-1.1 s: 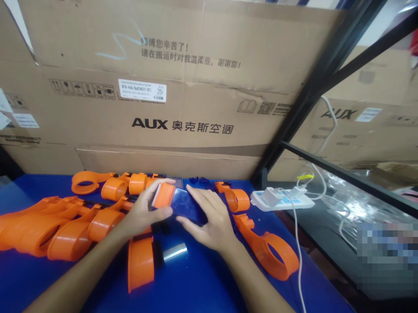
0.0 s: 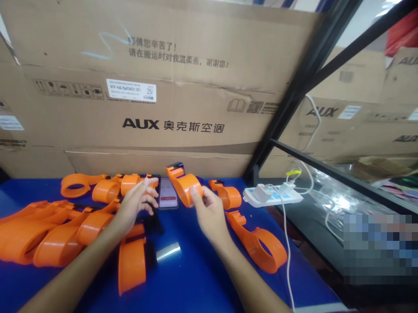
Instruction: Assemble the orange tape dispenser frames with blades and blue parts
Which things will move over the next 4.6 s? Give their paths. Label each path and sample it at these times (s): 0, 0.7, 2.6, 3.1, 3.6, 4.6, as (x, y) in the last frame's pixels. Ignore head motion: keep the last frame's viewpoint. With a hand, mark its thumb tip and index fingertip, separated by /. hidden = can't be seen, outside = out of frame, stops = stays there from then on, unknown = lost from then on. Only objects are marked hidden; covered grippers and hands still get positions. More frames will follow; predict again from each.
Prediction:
orange tape dispenser frame: hidden hidden hidden outside (54, 199) (190, 236)
orange tape dispenser frame: hidden hidden hidden hidden (36, 177) (169, 256)
left hand: (149, 178)/(157, 181) (142, 225)/(150, 211) unknown
right hand: (191, 187)/(187, 194) (189, 194)/(189, 188) (191, 191)/(192, 183) (190, 191)/(190, 185) (185, 195)/(183, 183) (179, 200)/(176, 213)

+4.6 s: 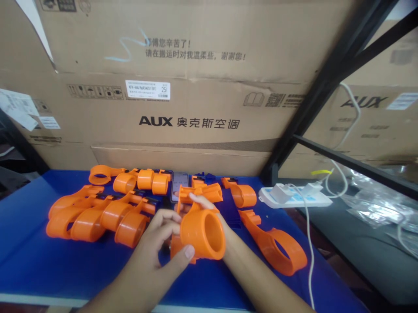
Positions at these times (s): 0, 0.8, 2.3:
orange tape dispenser frame: (201, 228) (208, 221) (199, 234)
orange tape dispenser frame: (181, 243) (187, 233) hidden
left hand: (192, 249)/(191, 243) (132, 232)/(134, 211) (143, 199)/(145, 191)
right hand: (191, 194)/(188, 205) (197, 186)/(188, 193) (200, 195)/(196, 204)

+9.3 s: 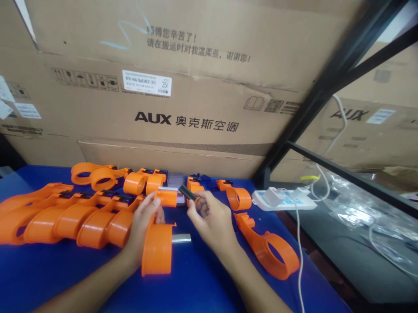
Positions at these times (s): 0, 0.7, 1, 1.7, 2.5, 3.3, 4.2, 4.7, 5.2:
orange tape dispenser frame: (157, 242) (166, 249) (170, 257) (164, 260) (165, 262) (166, 259) (172, 254) (171, 258) (171, 262)
black blade strip: (187, 193) (177, 199) (173, 203) (174, 207) (175, 208) (172, 204) (166, 200) (168, 203) (168, 205)
small blue plastic clip: hidden hidden hidden hidden hidden (205, 174) (181, 196) (183, 205) (181, 205)
left hand: (159, 197)/(158, 215) (169, 205)/(171, 199) (172, 205)/(172, 210) (173, 205)/(169, 225) (175, 205)/(170, 218) (170, 202)/(168, 223) (173, 204)/(169, 209) (172, 206)/(171, 200) (173, 207)/(173, 201)
right hand: (190, 202)/(191, 200) (188, 205)/(183, 195) (185, 210)/(179, 200) (214, 179)/(210, 172) (209, 186)/(207, 187) (207, 172)/(206, 169) (186, 196)/(184, 193) (187, 205)/(182, 200) (185, 213)/(183, 202)

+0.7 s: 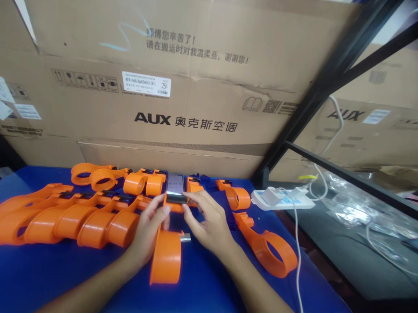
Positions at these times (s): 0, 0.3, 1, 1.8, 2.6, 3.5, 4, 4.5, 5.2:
orange tape dispenser frame: (166, 249) (170, 256) (164, 259) (165, 261) (166, 258) (172, 253) (171, 257) (171, 261) (172, 261)
black blade strip: (176, 198) (173, 203) (173, 206) (175, 208) (171, 203) (166, 200) (168, 203) stops
small blue plastic clip: hidden hidden hidden hidden (204, 174) (181, 196) (182, 204) stops
left hand: (169, 204)/(171, 199) (172, 205)/(172, 209) (173, 205)/(169, 224) (175, 205)/(170, 218) (170, 202)/(168, 223) (173, 204)/(168, 208) (172, 206)/(171, 200) stops
right hand: (187, 205)/(182, 195) (185, 209)/(178, 199) (213, 179)/(209, 172) (209, 186)/(207, 187) (207, 172)/(206, 169) (185, 196)/(183, 193) (187, 205)/(182, 200) (185, 212)/(182, 201) (183, 211)/(183, 204)

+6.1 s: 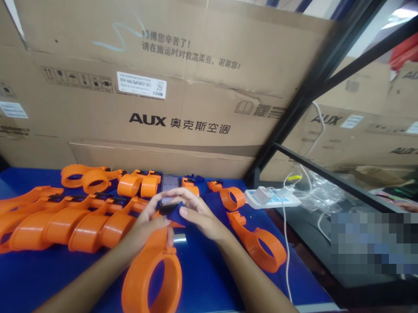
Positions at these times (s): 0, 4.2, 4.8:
orange tape dispenser frame: (153, 271) (169, 250) (161, 241)
blue plastic cover plate: hidden (194, 195) (164, 201)
left hand: (173, 215)/(171, 192) (157, 201)/(172, 197) (152, 197)/(169, 192)
right hand: (180, 208)/(170, 193) (206, 201)/(203, 199) (171, 212)/(165, 196)

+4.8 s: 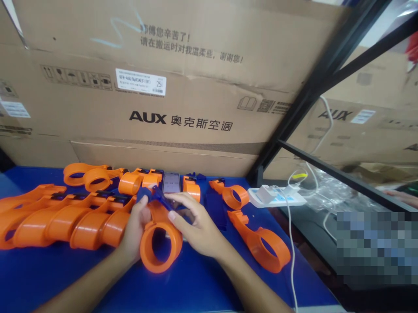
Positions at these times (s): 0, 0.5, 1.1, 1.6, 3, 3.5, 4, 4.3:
orange tape dispenser frame: (160, 239) (178, 215) (180, 218) (180, 220) (151, 201) (172, 216) (172, 211) (190, 196)
black blade strip: hidden hidden hidden hidden hidden (170, 171) (168, 169) (184, 161)
small blue plastic clip: (146, 193) (148, 197) (153, 198) (152, 204) hidden hidden hidden hidden
blue plastic cover plate: (163, 199) (178, 191) (176, 196) (179, 200) (177, 208) (179, 186) (175, 185) (187, 174)
left hand: (152, 195)/(169, 191) (156, 196)/(154, 189) (159, 199)/(155, 189) (159, 203)/(153, 184) (154, 200)/(152, 187) (179, 239)/(171, 190) (172, 226)/(165, 185) (163, 225)/(164, 200)
right hand: (170, 211)/(165, 195) (184, 202)/(181, 188) (182, 204)/(179, 191) (183, 212)/(180, 187) (178, 223)/(180, 188) (189, 196)/(174, 191) (180, 201)/(178, 183) (187, 196)/(188, 176)

